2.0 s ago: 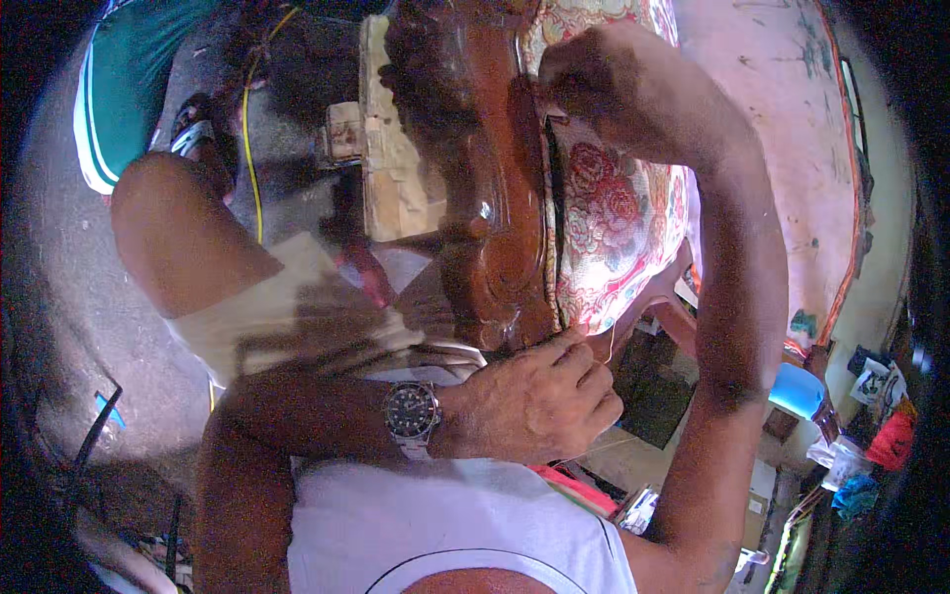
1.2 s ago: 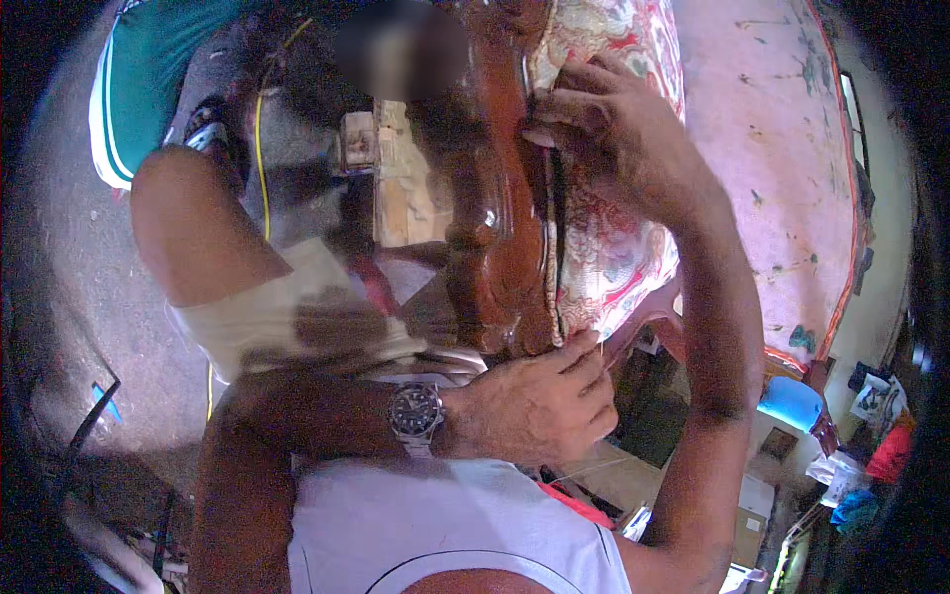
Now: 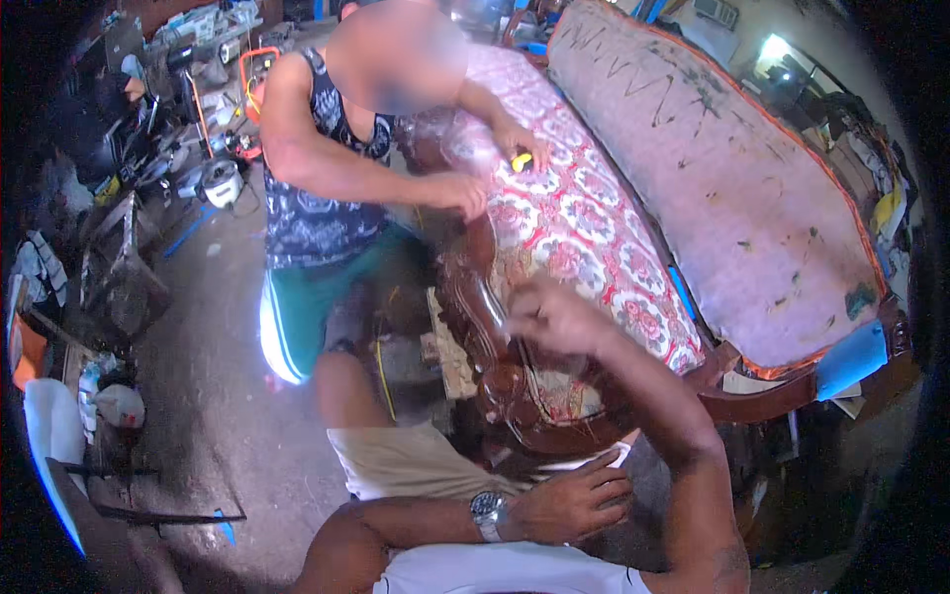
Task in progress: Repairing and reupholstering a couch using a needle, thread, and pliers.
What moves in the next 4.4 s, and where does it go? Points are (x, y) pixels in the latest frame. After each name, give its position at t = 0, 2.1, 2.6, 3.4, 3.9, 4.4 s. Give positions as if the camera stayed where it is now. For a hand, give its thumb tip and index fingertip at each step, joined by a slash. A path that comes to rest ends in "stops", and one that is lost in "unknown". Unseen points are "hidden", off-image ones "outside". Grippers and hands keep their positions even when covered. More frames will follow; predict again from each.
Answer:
orange sewing thread: hidden (699, 547) (620, 499) (511, 435) (524, 399) (591, 411)
left hand: (607, 524)/(625, 506) (573, 504)/(590, 485) (423, 377)/(417, 362) (558, 500)/(546, 498) (576, 507)/(588, 485) (646, 478)/(657, 450)

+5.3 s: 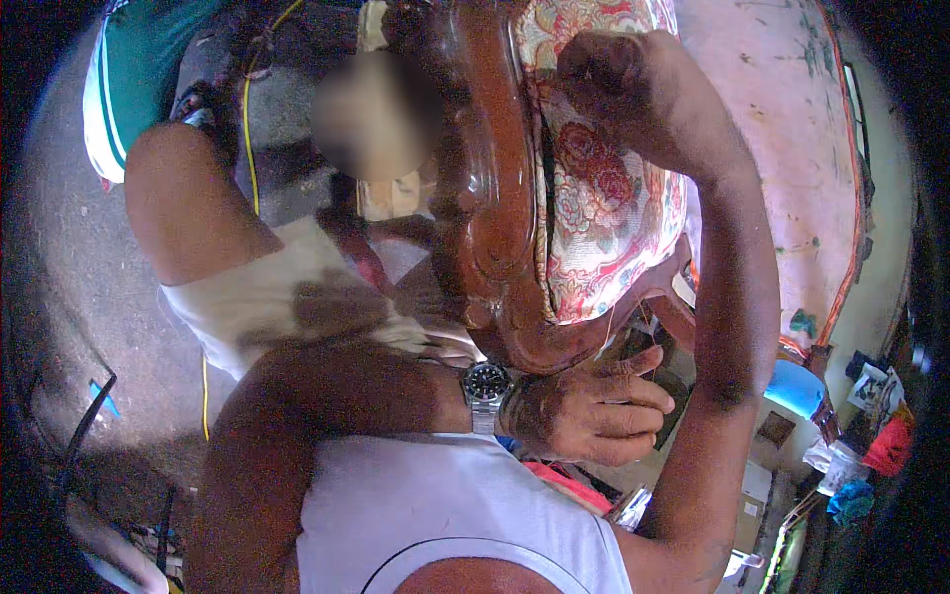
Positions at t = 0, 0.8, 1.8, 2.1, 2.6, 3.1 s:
orange sewing thread: (609, 330) (607, 328) (606, 337) (612, 364) (499, 146) (110, 357)
left hand: (597, 448)/(637, 444) (595, 445)/(634, 438) (610, 451)/(642, 442) (533, 545)/(562, 531) unknown
right hand: (571, 94)/(581, 86) (564, 88)/(574, 82) (540, 97)/(536, 90) (558, 91)/(557, 76) (634, 62)/(617, 47) (544, 158)/(546, 119)

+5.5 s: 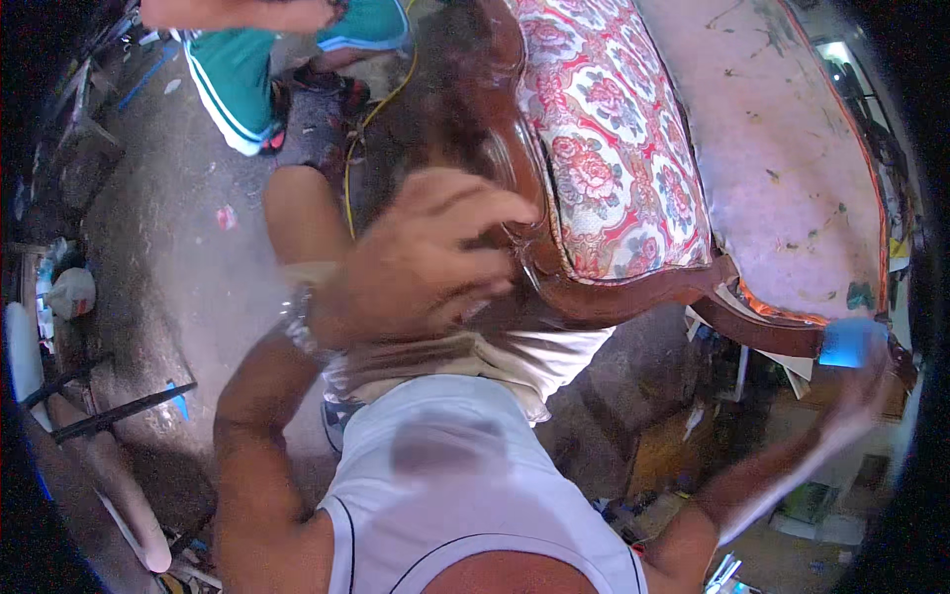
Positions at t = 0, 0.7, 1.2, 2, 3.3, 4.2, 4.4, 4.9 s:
orange sewing thread: (531, 252) (527, 220) (503, 237) (495, 208) (591, 322) (637, 273) (626, 297) (627, 296)
curved metal needle: hidden hidden hidden hidden (639, 423) (544, 137) stops
left hand: (489, 277)/(480, 263) (497, 288)/(502, 288) (432, 256)/(442, 288) (453, 302)/(459, 304) (567, 300)/(599, 286) (573, 349)/(596, 316) (582, 348)/(597, 314) (581, 345)/(589, 320)
right hand: (856, 363)/(873, 343) (556, 143)/(571, 122) (546, 153)/(570, 128) (570, 109)/(597, 116) (649, 425)/(649, 415) (561, 135)/(561, 133) (558, 135)/(559, 137) (561, 140)/(564, 141)

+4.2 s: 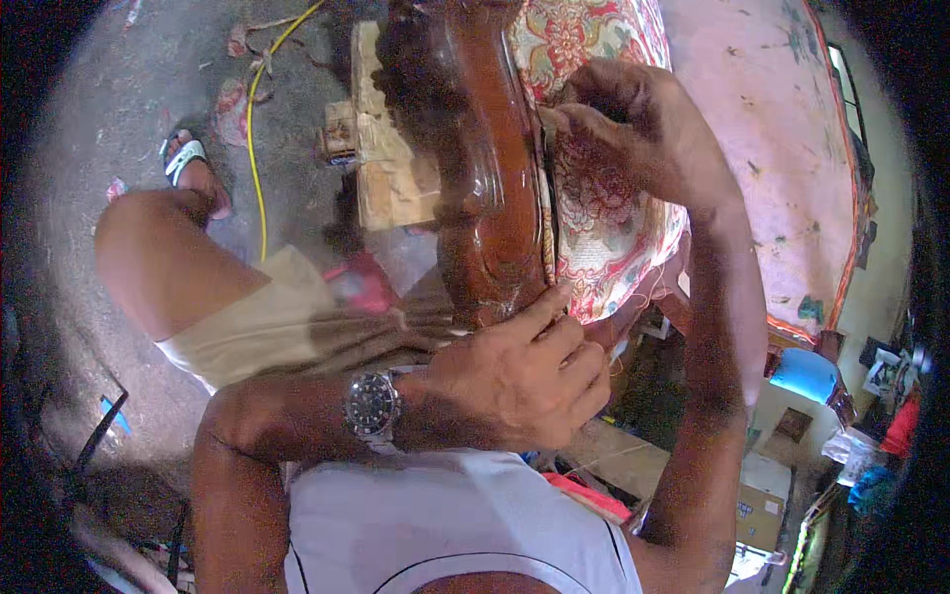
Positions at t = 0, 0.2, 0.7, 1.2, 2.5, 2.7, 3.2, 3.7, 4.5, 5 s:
orange sewing thread: (638, 319) (621, 343) (620, 338) (619, 339) (616, 342) (617, 344) (617, 337) (628, 329) (644, 370) (648, 382)
curved metal needle: (543, 108) (546, 110) (543, 112) (543, 114) (533, 137) (546, 133) (520, 121) (549, 187) hidden hidden
left hand: (558, 402)/(587, 368) (568, 403)/(587, 363) (568, 399)/(577, 368) (569, 403)/(578, 369) (566, 403)/(578, 365) (569, 407)/(581, 370) (571, 410)/(584, 374) (567, 394)/(585, 361) (584, 368)/(615, 337) (562, 288)/(610, 250)
right hand: (572, 113)/(569, 107) (565, 110)/(562, 110) (566, 115)/(566, 114) (561, 117)/(562, 110) (522, 113)/(539, 109) (573, 133)/(562, 121) (543, 128)/(537, 108) (563, 200)/(563, 152) (751, 380)/(715, 350) (771, 517)/(775, 511)

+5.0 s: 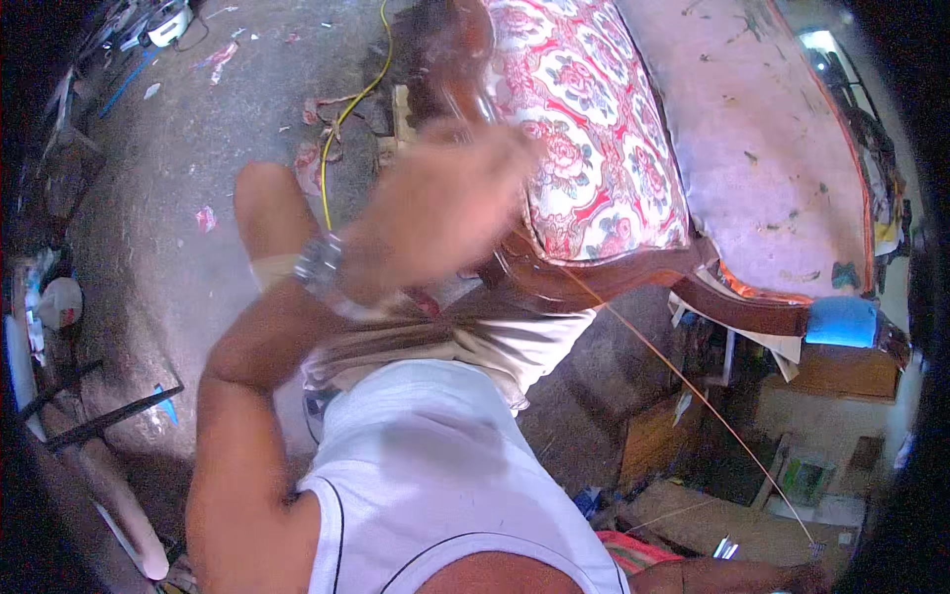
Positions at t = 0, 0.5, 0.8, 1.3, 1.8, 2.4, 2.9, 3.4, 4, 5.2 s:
orange sewing thread: (686, 383) (603, 320) (504, 253) (517, 255) (503, 280) (515, 285) (591, 294) (614, 278) stops
left hand: (517, 212)/(536, 171) (503, 318)/(508, 308) (521, 355)/(524, 344) (527, 383)/(527, 369) (505, 411)/(507, 398) (530, 452)/(545, 437) (655, 404)/(660, 389) (654, 322)/(665, 339) (653, 327)/(663, 344) (651, 327)/(655, 347)
right hand: (846, 527)/(850, 518) (855, 368)/(865, 347) (562, 118)/(586, 116) (530, 116)/(510, 97) (511, 137)/(530, 128) (546, 103)/(560, 98) (556, 100)/(555, 99) (524, 119)/(535, 116) (533, 120)/(544, 117) (527, 117)/(531, 114)

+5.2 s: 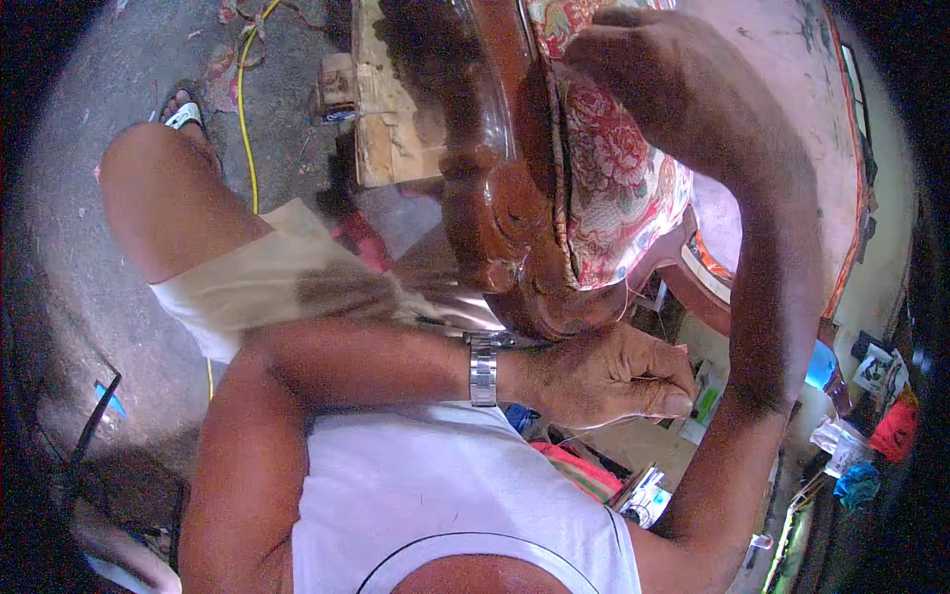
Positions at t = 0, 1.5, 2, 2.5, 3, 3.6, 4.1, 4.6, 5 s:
orange sewing thread: (626, 297) hidden hidden (683, 370) (657, 353) (592, 356) (529, 279) (490, 293) (530, 332)
right hand: (599, 80)/(600, 72) (595, 142)/(589, 104) (619, 238)/(593, 216) (744, 501)/(749, 483) (808, 343)/(815, 330) (579, 98)/(600, 75) (554, 110)/(580, 68) (541, 95)/(590, 82) (697, 111)/(668, 101)

